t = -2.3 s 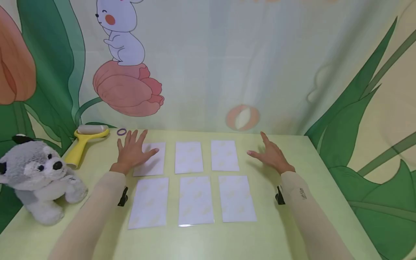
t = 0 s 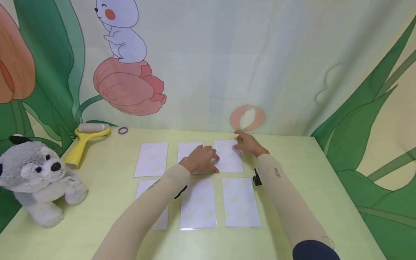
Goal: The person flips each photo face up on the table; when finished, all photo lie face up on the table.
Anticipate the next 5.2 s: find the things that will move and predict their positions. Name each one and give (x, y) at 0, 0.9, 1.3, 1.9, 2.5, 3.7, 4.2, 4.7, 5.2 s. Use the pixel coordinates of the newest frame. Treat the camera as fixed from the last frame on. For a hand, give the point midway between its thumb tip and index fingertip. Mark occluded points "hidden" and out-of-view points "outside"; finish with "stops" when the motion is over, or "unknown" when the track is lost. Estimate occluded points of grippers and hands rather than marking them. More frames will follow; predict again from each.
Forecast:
photo of woman with blossoms: (228, 156) (229, 154) (230, 153) (231, 150) (233, 138) (230, 135) (231, 133) (229, 126) (230, 125)
left hand: (218, 164) (218, 164) (219, 163) (223, 163) (230, 149) (221, 135) (220, 133) (218, 127) (219, 128)
right hand: (232, 138) (233, 132) (232, 136) (233, 136) (237, 125) (239, 120) (238, 120) (239, 123) (240, 125)

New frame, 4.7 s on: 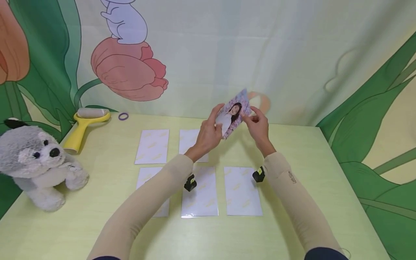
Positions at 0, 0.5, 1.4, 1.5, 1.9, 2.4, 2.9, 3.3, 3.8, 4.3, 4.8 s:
photo of woman with blossoms: (233, 114) (234, 113) (236, 118) (236, 118) (235, 126) (233, 139) (233, 143) (233, 144) (233, 145) (234, 141) (234, 141)
left hand: (221, 115) (223, 116) (221, 122) (221, 124) (221, 131) (222, 145) (223, 153) (223, 154) (223, 155) (212, 143) (189, 145)
right hand: (243, 111) (244, 113) (248, 115) (249, 115) (246, 118) (241, 128) (239, 131) (239, 132) (239, 132) (235, 126) (219, 127)

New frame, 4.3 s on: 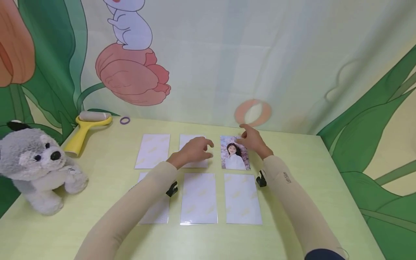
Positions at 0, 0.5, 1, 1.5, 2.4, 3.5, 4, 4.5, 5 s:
photo of red parrot: (194, 150) (194, 150) (194, 150) (194, 150) (194, 150) (194, 150) (194, 149) (194, 148) (195, 141)
left hand: (213, 149) (190, 150) (188, 157) (187, 157) unknown
right hand: (236, 132) (220, 133) (208, 138) (201, 137) (199, 134) (199, 134) (202, 128) (201, 133) (202, 127)

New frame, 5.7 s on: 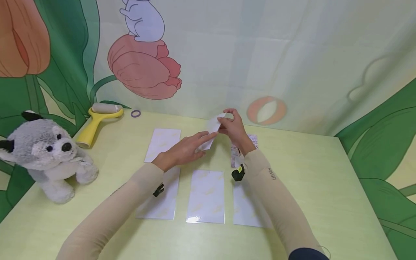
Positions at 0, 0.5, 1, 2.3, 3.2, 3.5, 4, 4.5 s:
photo of red parrot: (211, 132) (210, 136) (207, 137) (205, 124) (206, 134) (206, 138) (207, 144) (208, 147)
left hand: (211, 143) (209, 138) (205, 134) (198, 120) (193, 134) (194, 139) (196, 146) (197, 149)
right hand: (220, 116) (220, 116) (220, 116) (218, 121) (219, 124) (217, 125) (215, 131) (217, 134)

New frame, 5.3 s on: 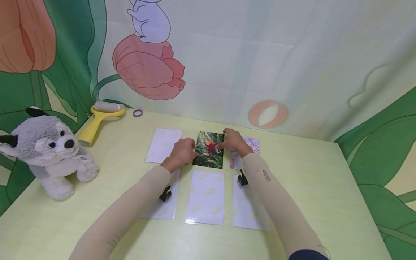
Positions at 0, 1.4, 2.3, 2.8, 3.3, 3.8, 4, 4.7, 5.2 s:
photo of waterfall: (163, 146) (163, 146) (163, 146) (163, 146) (163, 146) (163, 146) (168, 143) (166, 142) (169, 138)
left hand: (198, 150) (164, 151) (164, 151) unknown
right hand: (219, 137) (190, 130) (182, 131) (180, 130) (180, 130) (178, 129) (178, 127) (178, 126) (180, 124)

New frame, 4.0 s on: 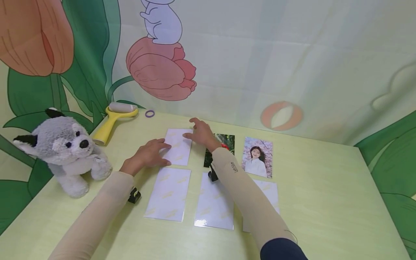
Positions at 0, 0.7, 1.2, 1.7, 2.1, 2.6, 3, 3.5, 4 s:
photo of waterfall: (177, 147) (176, 144) (178, 140) (181, 136) (185, 133) (185, 136) (186, 134) (184, 129) (182, 125)
right hand: (188, 128) (189, 127) (190, 125) (196, 122) (200, 120) (202, 118) (201, 118) (198, 120) (197, 122)

